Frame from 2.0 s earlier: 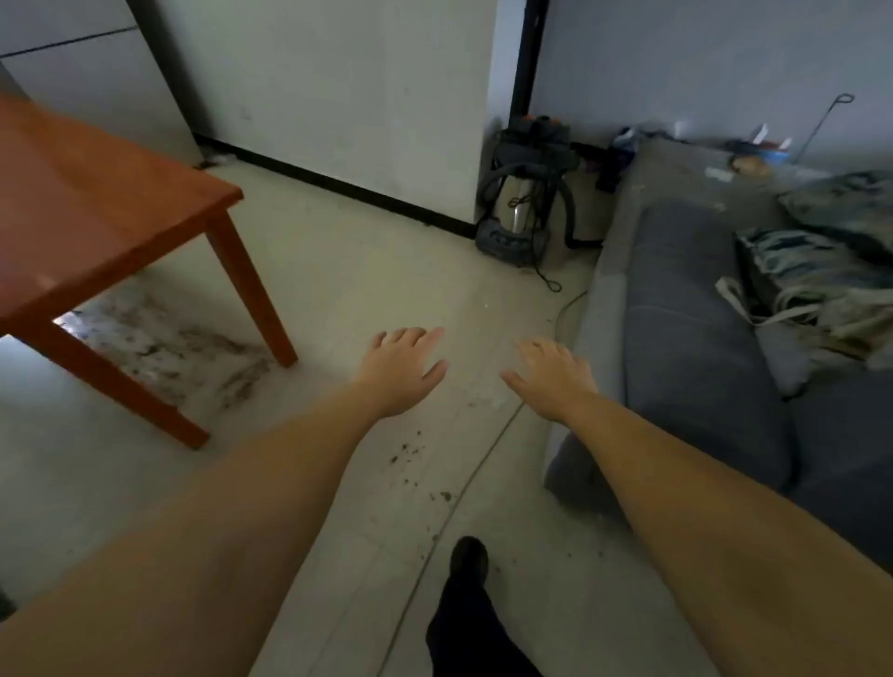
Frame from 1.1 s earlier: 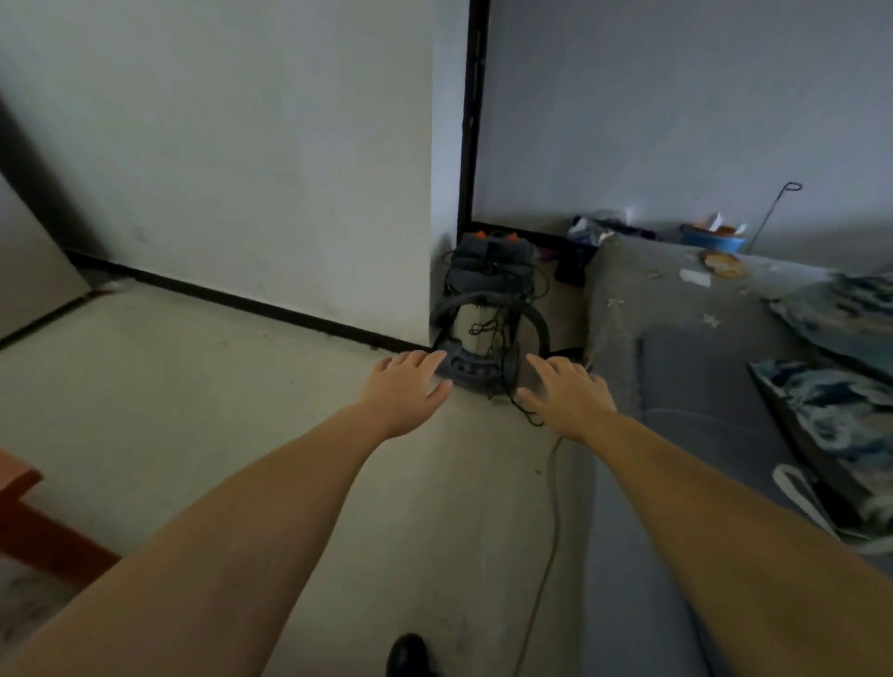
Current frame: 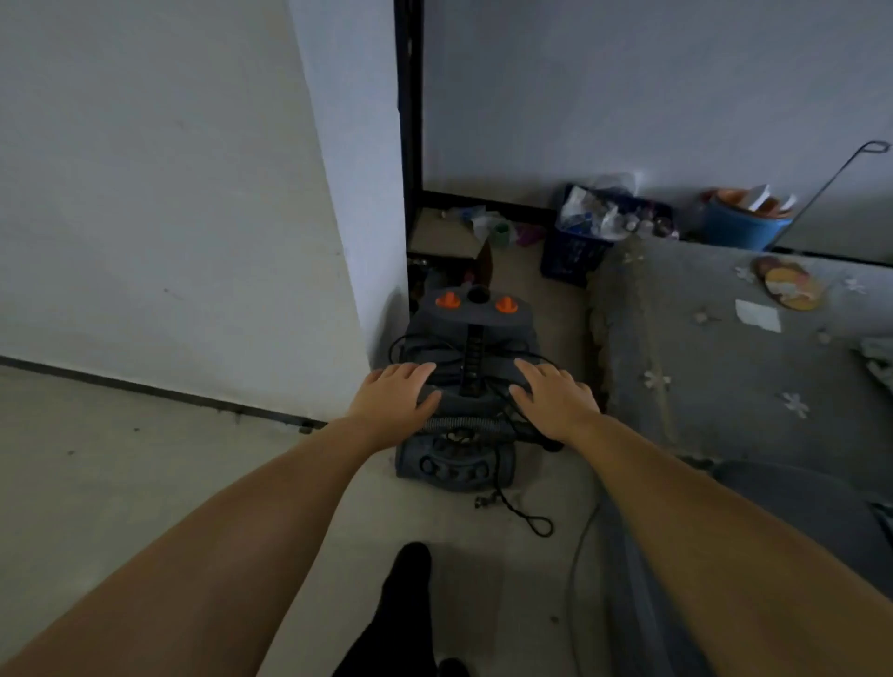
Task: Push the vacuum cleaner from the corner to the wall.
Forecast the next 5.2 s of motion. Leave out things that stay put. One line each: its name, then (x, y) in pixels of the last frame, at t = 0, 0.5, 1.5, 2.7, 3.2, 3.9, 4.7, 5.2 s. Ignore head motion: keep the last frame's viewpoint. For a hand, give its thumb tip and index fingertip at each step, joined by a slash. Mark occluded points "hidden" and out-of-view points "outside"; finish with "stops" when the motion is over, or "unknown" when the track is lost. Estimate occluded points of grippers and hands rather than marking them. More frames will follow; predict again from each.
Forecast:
grey canister vacuum cleaner: (467, 374) (474, 373) (470, 441) (274, 582) (175, 524) (20, 464) outside outside
black power cord with plug: (440, 355) (440, 355) (440, 355) (440, 355) (440, 355) (440, 355) (440, 355) outside
left hand: (438, 387)/(432, 356) (448, 357)/(443, 339) (455, 483)/(432, 449) outside (121, 613)/(68, 602) outside outside outside
right hand: (511, 382)/(517, 355) (482, 339)/(490, 336) (480, 423)/(480, 431) (230, 615)/(253, 613) (91, 533)/(120, 532) outside outside outside

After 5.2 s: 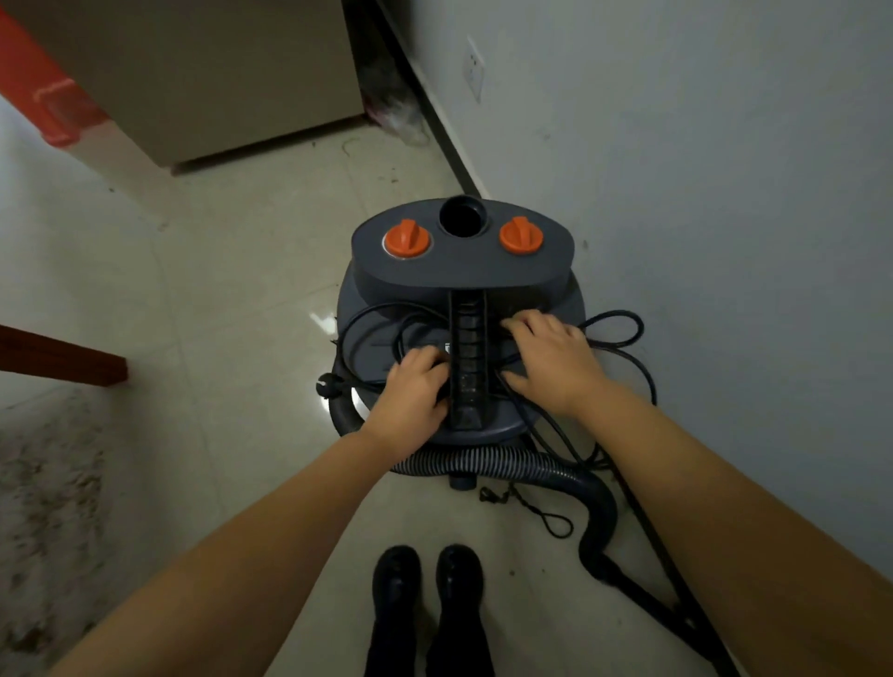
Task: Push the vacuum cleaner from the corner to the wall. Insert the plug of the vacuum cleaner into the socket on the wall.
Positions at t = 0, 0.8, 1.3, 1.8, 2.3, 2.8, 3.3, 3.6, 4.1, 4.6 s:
black power cord with plug: (419, 342) (635, 389) (624, 412) (524, 437) hidden hidden outside outside outside outside
left hand: (444, 396)/(452, 371) (553, 404)/(567, 433) (572, 329)/(591, 340) (592, 426)/(607, 466) outside unknown
right hand: (501, 368)/(503, 315) (698, 416)/(677, 432) (650, 459)/(624, 468) (613, 335)/(538, 376) unknown

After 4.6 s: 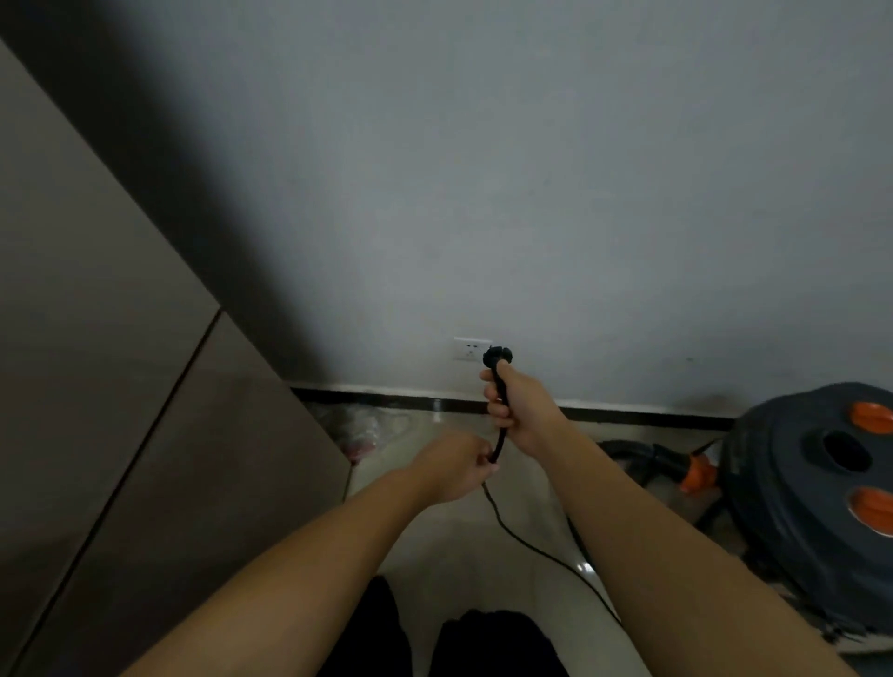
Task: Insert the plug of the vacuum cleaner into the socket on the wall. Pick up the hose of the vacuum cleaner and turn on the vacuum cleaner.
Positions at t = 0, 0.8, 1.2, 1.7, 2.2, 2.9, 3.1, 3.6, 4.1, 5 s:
black power cord with plug: (498, 362) (469, 361) (471, 354) stops
black vacuum hose with orange nozzle: (628, 452) (628, 452) (628, 452) (628, 452) (628, 452) (628, 452) (628, 452) (628, 452) (628, 452) (859, 471)
left hand: (497, 461)/(482, 473) (447, 359)/(451, 331) (431, 363)/(446, 317) (430, 363)/(446, 317) (465, 366)/(462, 349) (647, 281)/(611, 294) (838, 365)/(765, 368) outside outside outside
right hand: (498, 366)/(482, 380) (471, 362)/(460, 369) (473, 355)/(462, 363) (473, 346)/(464, 355) (495, 362)/(510, 358) (682, 353)/(689, 345) outside/(877, 435) outside outside outside

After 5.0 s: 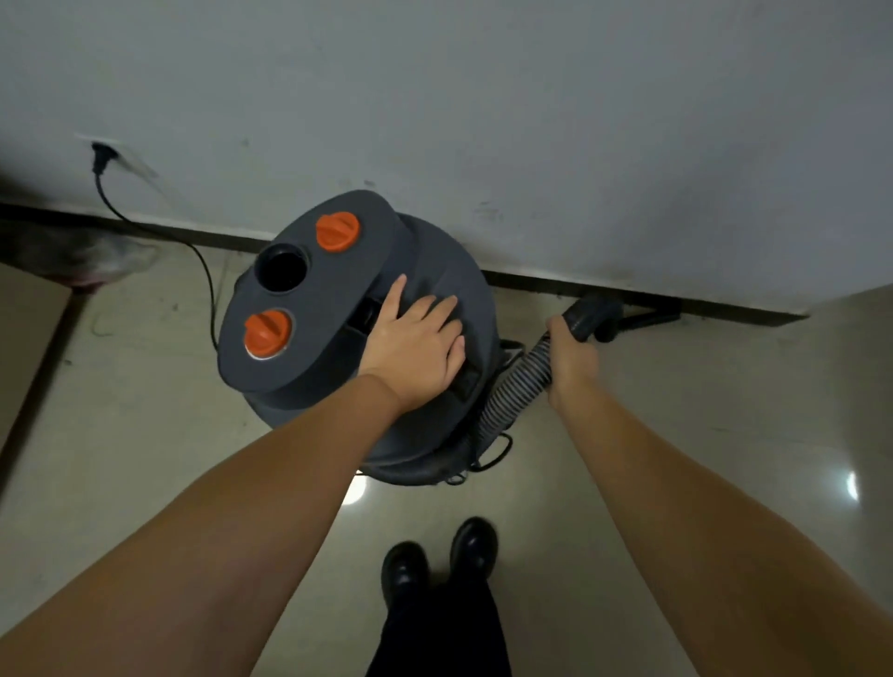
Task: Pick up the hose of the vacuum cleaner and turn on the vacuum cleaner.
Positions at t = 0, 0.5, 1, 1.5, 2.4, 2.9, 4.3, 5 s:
black vacuum hose with orange nozzle: (572, 328) (593, 338) (512, 240) (446, 122) outside (43, 463) (417, 542) (452, 547)
left hand: (460, 337)/(445, 333) (600, 347)/(582, 375) (627, 474)/(597, 473) unknown
right hand: (544, 319)/(555, 336) (588, 472)/(615, 447) (763, 248)/(606, 305) outside/(788, 176) unknown

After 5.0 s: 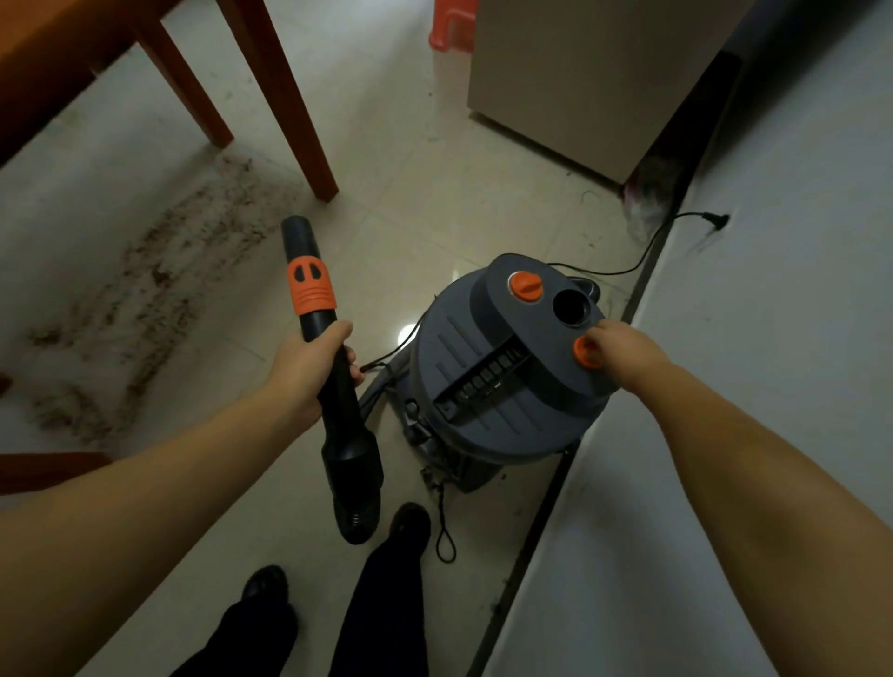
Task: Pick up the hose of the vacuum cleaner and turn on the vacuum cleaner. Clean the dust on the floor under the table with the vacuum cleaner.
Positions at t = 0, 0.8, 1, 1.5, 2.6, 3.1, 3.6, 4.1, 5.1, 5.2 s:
black vacuum hose with orange nozzle: (336, 384) (101, 366) outside outside (197, 463) (190, 491) (171, 488) (193, 450) (145, 474) (142, 473)
left hand: (353, 329)/(346, 333) (85, 278)/(84, 301) outside outside (224, 473)/(221, 475) (224, 493)/(224, 495) (203, 487)/(202, 490) (219, 459)/(219, 460) (180, 468)/(181, 470) (177, 467)/(176, 470)
right hand: (590, 351)/(590, 343) (112, 423)/(142, 409) outside outside (167, 452)/(185, 453) (156, 488)/(173, 487) (136, 485)/(153, 484) (163, 439)/(182, 437) (108, 476)/(127, 473) (104, 476)/(124, 472)

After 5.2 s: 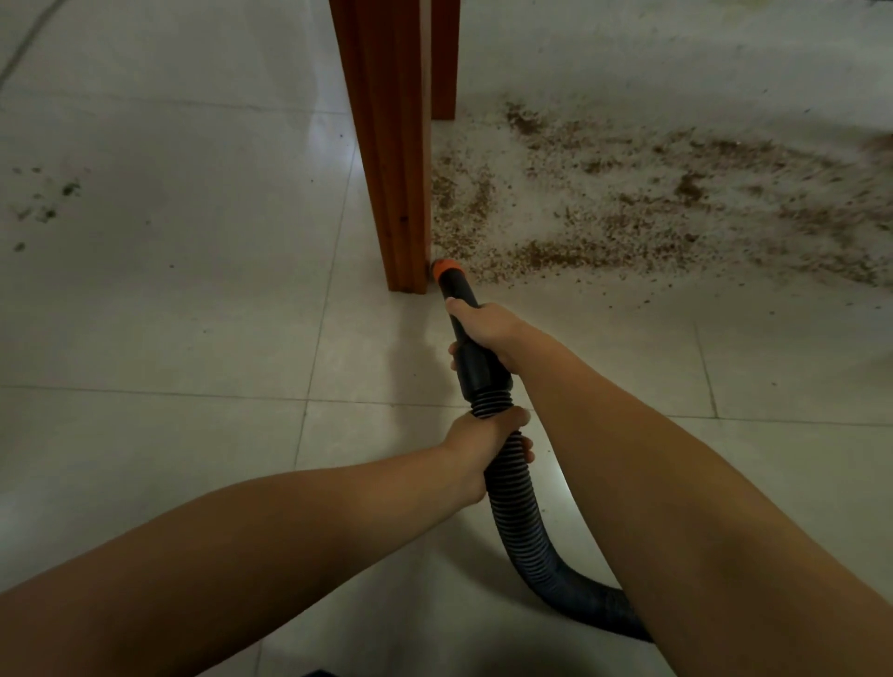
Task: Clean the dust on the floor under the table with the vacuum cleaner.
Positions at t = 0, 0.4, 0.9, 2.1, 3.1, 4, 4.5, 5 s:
black vacuum hose with orange nozzle: (480, 363) (515, 389) (554, 373) (575, 373) (541, 338) (593, 317) (576, 348) (662, 402)
left hand: (531, 423)/(524, 424) (557, 460)/(549, 462) (600, 439)/(589, 442) (615, 444)/(608, 445) (589, 397)/(581, 401) (628, 374)/(621, 375) (617, 413)/(608, 414) (678, 470)/(666, 462)
right hand: (444, 303)/(455, 327) (492, 321)/(498, 349) (529, 306)/(535, 331) (553, 306)/(551, 337) (510, 278)/(515, 307) (574, 258)/(573, 288) (554, 283)/(555, 314) (667, 337)/(652, 368)

